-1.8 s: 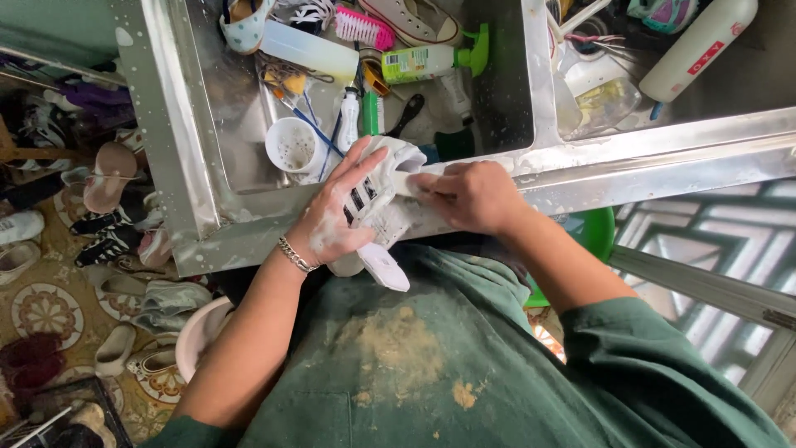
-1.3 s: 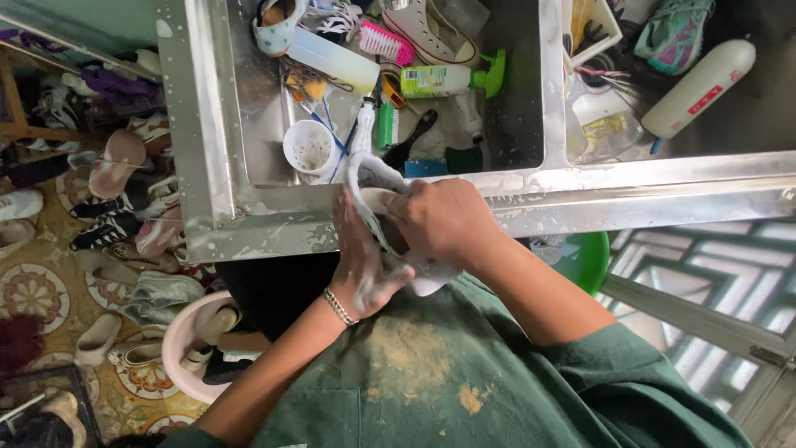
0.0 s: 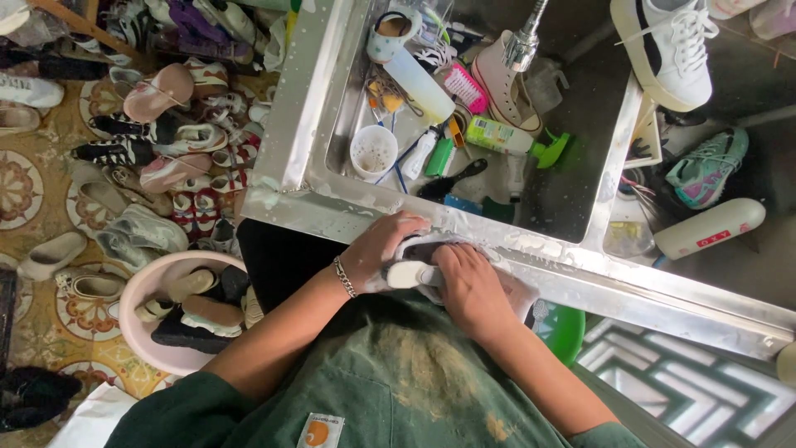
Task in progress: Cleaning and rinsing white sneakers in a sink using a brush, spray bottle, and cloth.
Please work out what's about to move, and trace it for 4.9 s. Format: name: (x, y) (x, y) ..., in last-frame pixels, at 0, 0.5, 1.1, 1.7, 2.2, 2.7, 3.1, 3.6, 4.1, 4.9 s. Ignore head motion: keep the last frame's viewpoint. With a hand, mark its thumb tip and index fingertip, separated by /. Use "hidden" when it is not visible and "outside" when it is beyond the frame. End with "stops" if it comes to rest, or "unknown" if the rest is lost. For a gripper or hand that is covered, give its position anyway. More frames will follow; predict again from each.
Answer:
white sneaker with black stripes: (448, 268) (452, 269) (452, 267) (423, 268) (313, 158) (275, 154) (291, 146) (249, 207) (274, 211) (323, 227)
white-handled shoe brush: (414, 274) (408, 278) (407, 257) (492, 299) (641, 259) (534, 214) (445, 132) (368, 8) (386, 45) (401, 132)
white Ortholite insole: (420, 253) (419, 249) (427, 260) (435, 271) (556, 233) (463, 241) (395, 180) (327, 73) (297, 75) (297, 75)
left hand: (424, 279)/(430, 225) (398, 245)/(439, 213) (425, 277)/(429, 220) (419, 283)/(414, 254) (326, 206)/(277, 199) (304, 205)/(223, 184) (263, 140)/(248, 159) (247, 225)/(245, 244) (259, 212)/(199, 183) (337, 157)/(325, 174)
right hand: (442, 285)/(439, 266) (438, 267)/(434, 268) (437, 253)/(434, 253) (461, 275)/(474, 281) (577, 225)/(602, 249) (477, 229)/(481, 222) (405, 168)/(410, 158) (349, 51)/(360, 46) (374, 71)/(393, 71) (407, 143)/(404, 135)

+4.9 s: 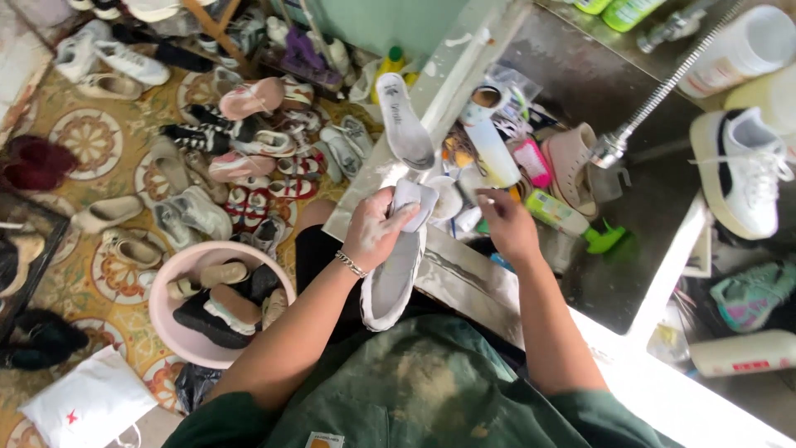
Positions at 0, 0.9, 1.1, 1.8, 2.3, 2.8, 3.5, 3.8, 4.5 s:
white sneaker with black stripes: (396, 259) (475, 284) (479, 287) (487, 290) (492, 295) (529, 297) (530, 260) (503, 269) (525, 290)
white-handled shoe brush: (476, 189) (555, 246) (540, 246) (530, 253) (533, 260) (542, 275) (569, 266) (615, 264) (588, 298)
left hand: (427, 201)/(408, 212) (493, 236)/(486, 244) (508, 236)/(500, 246) (517, 248)/(510, 244) (523, 252)/(514, 246) (541, 232)/(530, 245) (521, 229)/(512, 229) (467, 241)/(454, 231) (489, 284)/(494, 263)
right hand: (481, 200)/(477, 192) (553, 257)/(558, 253) (534, 254)/(542, 251) (527, 261)/(534, 258) (531, 268)/(539, 267) (543, 276)/(550, 278) (567, 275)/(575, 275) (605, 268)/(624, 263) (560, 307)/(594, 292)

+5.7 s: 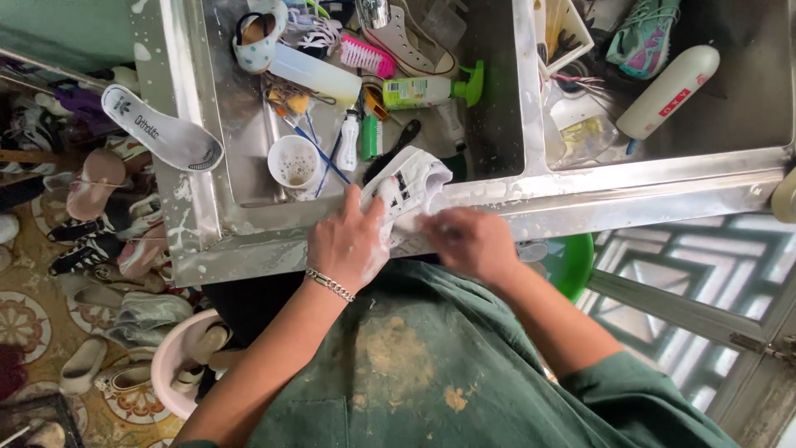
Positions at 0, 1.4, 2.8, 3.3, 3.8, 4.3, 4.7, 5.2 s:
white sneaker with black stripes: (400, 199) (396, 193) (399, 186) (384, 195) (383, 233) (376, 238) (338, 239) (173, 263)
white-handled shoe brush: (420, 224) (409, 222) (446, 184) (463, 173) (488, 136) (482, 147) (507, 125) (429, 143)
left hand: (379, 236)/(378, 205) (373, 224)/(373, 196) (374, 218)/(369, 196) (362, 198)/(366, 180) (355, 236)/(359, 233) (347, 247)/(348, 244) (305, 249)/(311, 236) (185, 277)/(162, 278)
right hand: (426, 227)/(429, 230) (401, 232)/(404, 225) (448, 187)/(453, 188) (463, 192)/(469, 184) (491, 143)/(497, 145) (492, 151)/(495, 151) (505, 137)/(516, 129) (431, 161)/(436, 138)

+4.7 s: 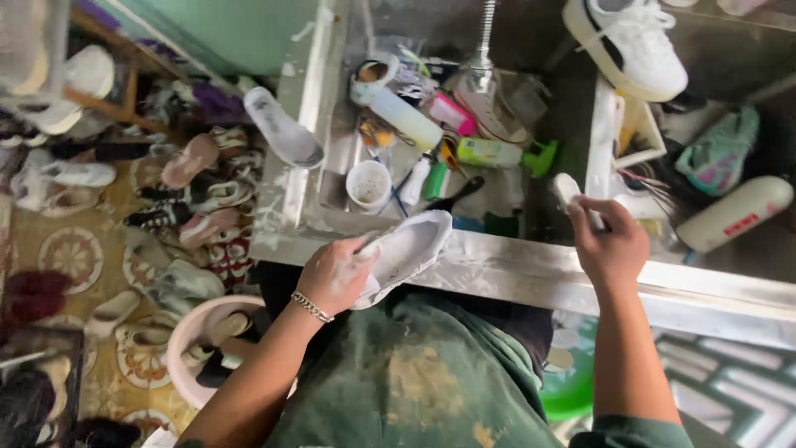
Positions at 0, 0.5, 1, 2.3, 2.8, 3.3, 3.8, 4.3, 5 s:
white sneaker with black stripes: (400, 254) (256, 235) (264, 236) (259, 224) stops
white-handled shoe brush: (575, 199) (497, 197) (480, 210) (470, 188) stops
white Ortholite insole: (282, 127) (282, 127) (282, 127) (353, 134) (426, 135) (422, 146) (421, 166) (384, 232) (390, 245)
green spray bottle: (500, 153) (500, 153) (500, 153) (540, 278) (473, 262) (455, 270) (504, 221) (516, 141) (503, 148)
left hand: (372, 254)/(377, 245) (260, 249)/(240, 245) (272, 259)/(222, 230) (373, 184)/(363, 163) (418, 214)/(403, 179) (409, 221)/(399, 184) (401, 241)/(392, 208) (371, 274)/(362, 248) (345, 259)/(364, 237)
right hand: (570, 209)/(583, 205) (496, 213)/(505, 194) (512, 158)/(517, 170) (578, 245)/(571, 215) (441, 248)/(457, 240) (423, 255)/(437, 221) (497, 183)/(495, 188) (481, 156)/(487, 167) (463, 180)/(434, 165)

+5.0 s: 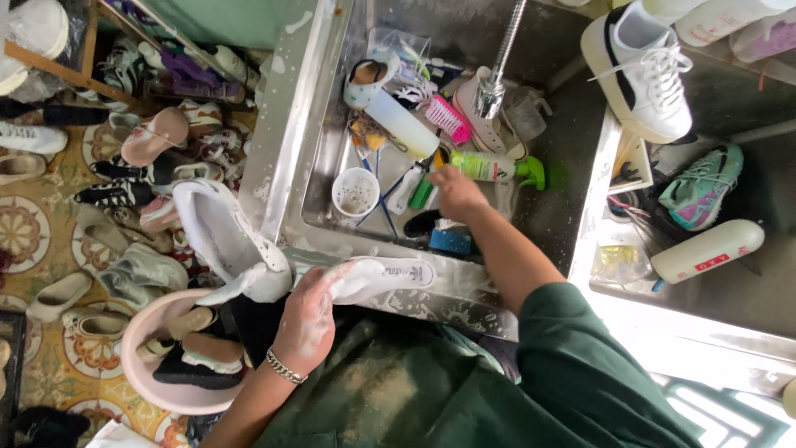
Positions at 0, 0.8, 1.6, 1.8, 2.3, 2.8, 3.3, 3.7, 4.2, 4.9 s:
white Ortholite insole: (377, 276) (417, 277) (434, 272) (440, 273) (512, 279) (503, 282) (501, 281) (508, 281) (510, 285) (501, 288)
blue sponge: (450, 241) (450, 241) (442, 238) (456, 213) (552, 276) (509, 269) (505, 277) (560, 260) (561, 267) (521, 265)
small green scrub brush: (422, 193) (447, 180) (403, 161) stops
left hand: (327, 287)/(349, 262) (427, 243)/(440, 240) (405, 300)/(411, 289) (416, 300)/(420, 285) (494, 299)/(492, 294) (473, 292)/(473, 299) (470, 295)/(470, 299) (472, 297)/(474, 297) stops
right hand: (453, 196)/(424, 176) (455, 200)/(457, 187) (451, 255)/(449, 235) (453, 234)/(457, 209) (543, 291)/(552, 265) (498, 288)/(499, 266) (493, 294)/(494, 274) (547, 274)/(555, 254) (551, 280)/(558, 260) (511, 282)/(512, 262)

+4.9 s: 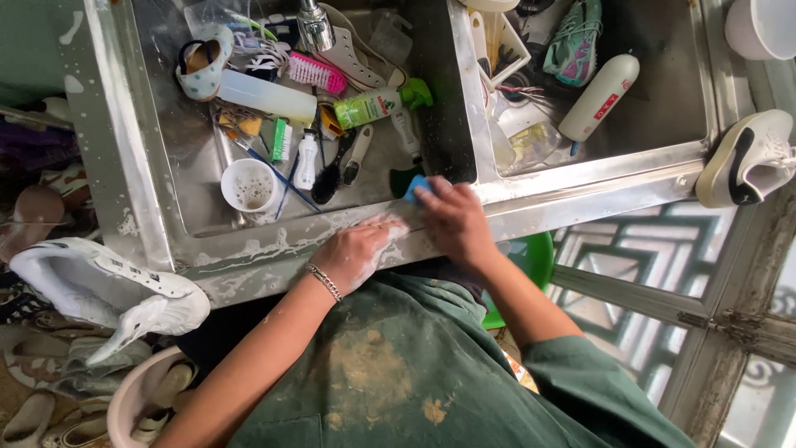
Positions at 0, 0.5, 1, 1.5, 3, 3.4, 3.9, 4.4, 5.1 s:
white Ortholite insole: (405, 219) (400, 227) (396, 228) (401, 221) (400, 216) (389, 220) (406, 221) (412, 207) (410, 204)
blue sponge: (418, 189) (406, 199) (406, 205) (409, 184) (421, 180) (433, 187) (430, 214) (393, 231) (400, 222)
left hand: (393, 236)/(395, 241) (386, 239)/(394, 239) (391, 242)/(397, 237) (404, 242)/(407, 233) (402, 244)/(408, 236) (367, 233)/(353, 226) (378, 240)/(389, 227) (397, 246)/(394, 213) (401, 250)/(405, 249)
right hand: (422, 210)/(412, 190) (418, 216)/(402, 202) (411, 221)/(398, 209) (412, 204)/(403, 190) (423, 199)/(411, 183) (435, 201)/(424, 184) (424, 224)/(432, 198) (396, 256)/(389, 233) (403, 248)/(398, 223)

